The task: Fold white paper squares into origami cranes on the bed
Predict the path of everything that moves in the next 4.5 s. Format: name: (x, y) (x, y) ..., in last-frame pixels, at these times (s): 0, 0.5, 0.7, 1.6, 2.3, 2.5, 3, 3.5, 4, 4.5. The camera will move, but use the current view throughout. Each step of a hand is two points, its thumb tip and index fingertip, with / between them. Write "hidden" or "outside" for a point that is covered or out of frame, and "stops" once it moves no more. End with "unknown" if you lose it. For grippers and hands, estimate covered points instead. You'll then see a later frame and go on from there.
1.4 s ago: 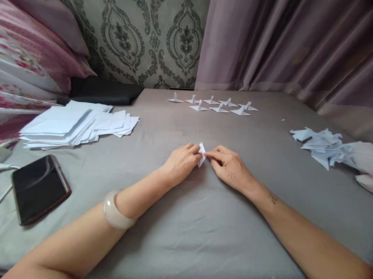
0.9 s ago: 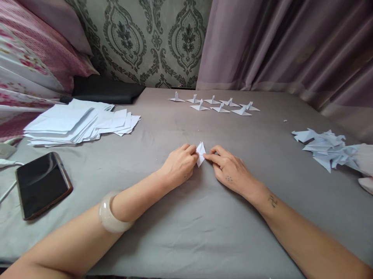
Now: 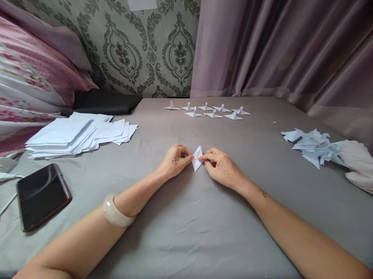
white origami crane: (198, 158) (203, 158) (201, 148) (199, 157) stops
left hand: (193, 157)/(191, 160) (200, 153)/(196, 147) (203, 155)/(200, 150) (195, 160)/(195, 163) (195, 158)/(193, 162) (196, 156)/(191, 162) (196, 158)/(190, 163) (195, 158)/(190, 163) (197, 158)/(202, 160) (197, 159)/(202, 160)
right hand: (208, 162)/(199, 161) (203, 156)/(204, 159) (206, 151)/(206, 150) (206, 162)/(199, 163) (202, 157)/(204, 162) (202, 157)/(204, 163) (202, 157)/(206, 164) (202, 159)/(207, 164) (204, 158)/(201, 160) (213, 168)/(201, 163)

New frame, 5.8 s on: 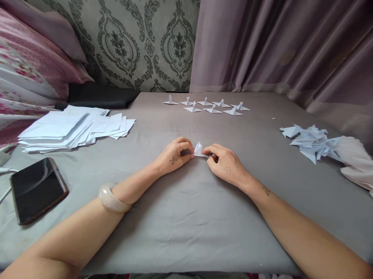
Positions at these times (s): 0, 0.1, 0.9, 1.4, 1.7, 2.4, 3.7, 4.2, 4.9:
left hand: (193, 155)/(194, 155) (193, 156)/(194, 158) (193, 158)/(196, 161) (195, 158)/(197, 152) (195, 152)/(195, 154) (194, 151)/(191, 155) (188, 150)/(194, 139) (200, 151)/(197, 152) (199, 148)/(199, 153)
right hand: (213, 159)/(203, 156) (213, 158)/(206, 158) (202, 157)/(205, 155) (202, 157)/(199, 158) (201, 153)/(199, 155) (203, 151)/(202, 153) (215, 153)/(206, 146) (211, 151)/(206, 145) (201, 148)/(200, 150)

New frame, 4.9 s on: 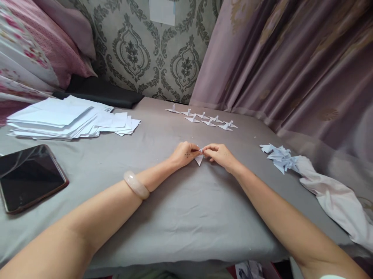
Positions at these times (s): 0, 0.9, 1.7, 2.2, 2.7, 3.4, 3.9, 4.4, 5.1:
white origami crane: (199, 156) (199, 157) (202, 157) (196, 152) (191, 151) (196, 150) (195, 154) stops
left hand: (201, 153)/(199, 157) (201, 153)/(201, 155) (204, 152)/(203, 155) (195, 147)/(196, 146) (181, 145)/(193, 142) (191, 155)/(190, 153) (195, 154)/(196, 149) (195, 152)/(195, 154) (194, 152)/(195, 154)

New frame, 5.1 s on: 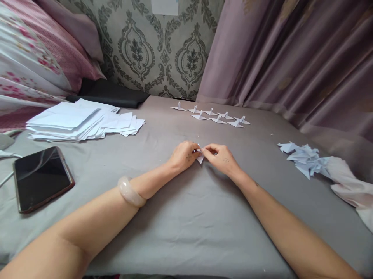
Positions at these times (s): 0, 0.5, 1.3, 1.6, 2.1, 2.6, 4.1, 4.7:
white origami crane: (200, 156) (200, 155) (203, 156) (201, 153) (181, 137) (178, 137) (183, 113) (181, 112)
left hand: (199, 153)/(201, 155) (198, 153)/(202, 155) (203, 152)/(204, 156) (200, 148)/(202, 152) (180, 135)/(180, 135) (175, 137)/(174, 138) (181, 114)/(179, 116) (177, 115)/(172, 115)
right hand: (204, 151)/(202, 154) (202, 152)/(203, 155) (205, 153)/(209, 156) (207, 150)/(211, 153) (206, 150)/(211, 154) (207, 150)/(210, 154) (205, 149)/(202, 152) (205, 149)/(202, 152)

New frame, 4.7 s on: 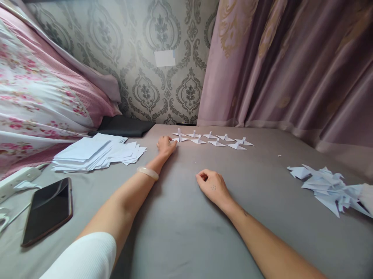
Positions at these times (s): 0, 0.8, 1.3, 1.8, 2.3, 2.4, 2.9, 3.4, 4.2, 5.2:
white paper square: (123, 150) (123, 150) (123, 150) (127, 150) (116, 143) (114, 144) (112, 142) (105, 140) (127, 144) (185, 173)
left hand: (175, 141)/(172, 141) (109, 145)/(109, 145) (109, 147)/(112, 144) (134, 159)/(134, 152) (108, 144)/(113, 143) (105, 145)/(107, 142) (98, 145)/(96, 144) (90, 140)/(88, 141) (112, 143)/(110, 144) (181, 176)/(183, 177)
right hand: (199, 176)/(197, 179) (198, 176)/(198, 180) (198, 176)/(199, 180) (198, 177)/(199, 180) (197, 177)/(199, 180) (197, 177)/(199, 180) (197, 177)/(199, 180) (197, 177)/(199, 180) (197, 177)/(199, 180) (192, 173)/(193, 182)

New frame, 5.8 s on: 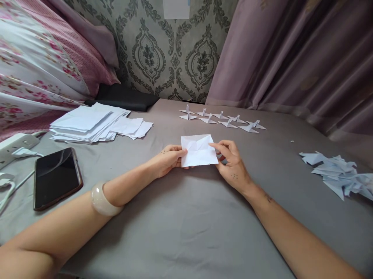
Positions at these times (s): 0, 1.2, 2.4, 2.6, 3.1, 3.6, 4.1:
white paper square: (199, 150) (199, 154) (203, 156) (205, 156) (199, 145) (202, 158) (202, 155)
left hand: (193, 152)/(194, 155) (189, 155)/(184, 159) (201, 163)/(200, 157) (204, 161)/(202, 155) (194, 143)/(195, 145) (193, 159)/(198, 155) (198, 157)/(193, 162)
right hand: (215, 157)/(209, 147) (209, 157)/(214, 163) (212, 159)/(204, 156) (214, 160)/(205, 158) (223, 151)/(223, 141) (209, 166)/(203, 166) (207, 157)/(209, 165)

